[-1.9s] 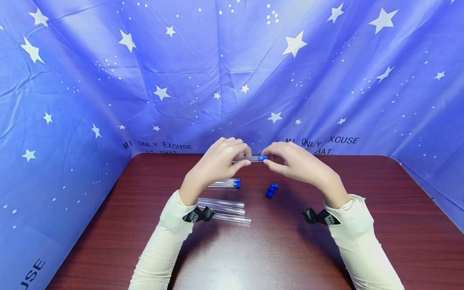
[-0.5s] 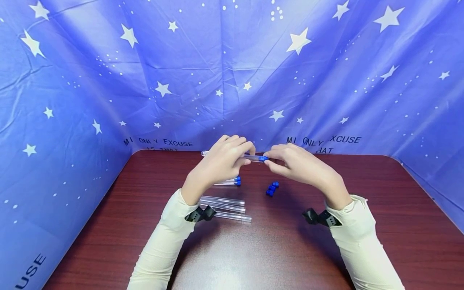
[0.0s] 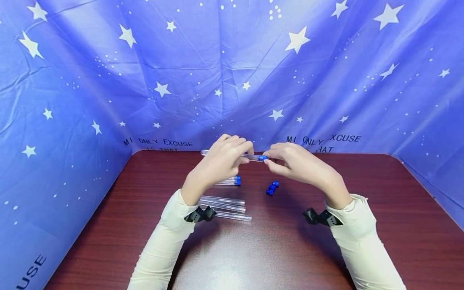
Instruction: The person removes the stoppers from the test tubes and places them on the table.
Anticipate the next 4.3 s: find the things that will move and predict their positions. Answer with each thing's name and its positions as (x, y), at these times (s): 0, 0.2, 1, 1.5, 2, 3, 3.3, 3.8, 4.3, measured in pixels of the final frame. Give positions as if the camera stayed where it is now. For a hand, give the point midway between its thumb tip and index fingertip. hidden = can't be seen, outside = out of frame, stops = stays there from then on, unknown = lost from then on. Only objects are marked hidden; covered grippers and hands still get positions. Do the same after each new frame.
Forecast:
right hand: (274, 165) (273, 165) (271, 162) (270, 156) (272, 157) (275, 168) stops

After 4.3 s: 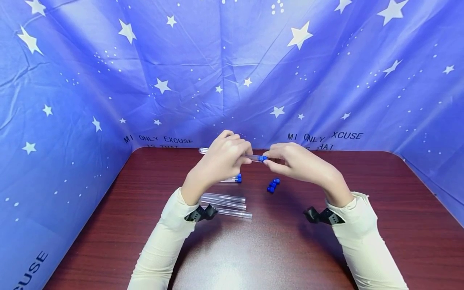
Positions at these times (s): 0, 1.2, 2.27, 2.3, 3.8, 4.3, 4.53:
right hand: (273, 166) (272, 162) (272, 163) (272, 163) (275, 159) (273, 154) (273, 154)

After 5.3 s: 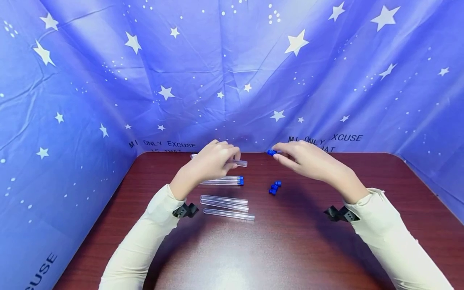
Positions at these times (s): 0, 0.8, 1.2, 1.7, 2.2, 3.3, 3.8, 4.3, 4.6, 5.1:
clear test tube: (219, 160) (220, 176) (219, 181) (220, 184) (220, 188) (220, 192) stops
blue stopper: (272, 152) (273, 177) (271, 187) (270, 196) (271, 200) (271, 201) (272, 201) stops
left hand: (242, 164) (239, 180) (240, 183) (243, 183) (242, 188) (243, 192) (243, 192) (242, 194) stops
right hand: (279, 155) (282, 181) (279, 189) (280, 198) (282, 201) (281, 201) (282, 199) stops

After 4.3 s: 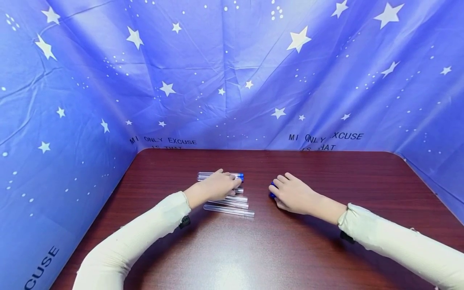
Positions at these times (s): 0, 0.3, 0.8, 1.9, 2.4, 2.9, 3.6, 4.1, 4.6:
left hand: (242, 191) (241, 191) (240, 192) (239, 181) (235, 178) (232, 178) (231, 180) stops
right hand: (282, 194) (282, 194) (282, 193) (271, 180) (254, 179) (250, 181) stops

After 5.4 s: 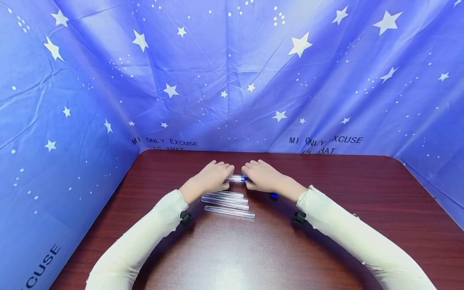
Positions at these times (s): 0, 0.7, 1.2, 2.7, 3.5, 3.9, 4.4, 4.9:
clear test tube: (222, 178) (230, 162) (236, 154) (238, 153) (237, 154) (235, 156) stops
blue stopper: (244, 179) (255, 163) (264, 155) (269, 153) (266, 157) stops
left hand: (233, 181) (248, 164) (256, 157) (266, 154) (263, 157) (260, 160) stops
right hand: (255, 181) (267, 166) (275, 157) (277, 157) (277, 163) stops

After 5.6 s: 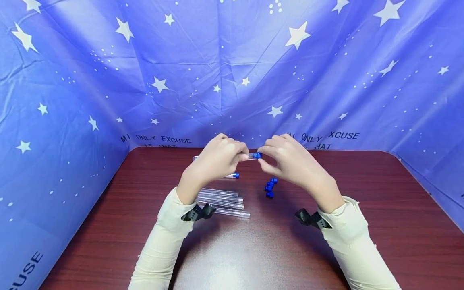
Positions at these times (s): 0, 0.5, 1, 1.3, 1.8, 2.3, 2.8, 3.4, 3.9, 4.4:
blue stopper: (257, 155) (258, 159) (260, 162) (262, 164) (263, 165) (264, 165) (260, 165) (258, 163) (255, 159) (254, 157)
left hand: (253, 157) (253, 164) (257, 166) (258, 168) (259, 167) (258, 168) (255, 167) (252, 163) (249, 159) (251, 157)
right hand: (267, 158) (271, 163) (271, 167) (273, 170) (272, 173) (274, 172) (270, 172) (269, 169) (269, 164) (263, 158)

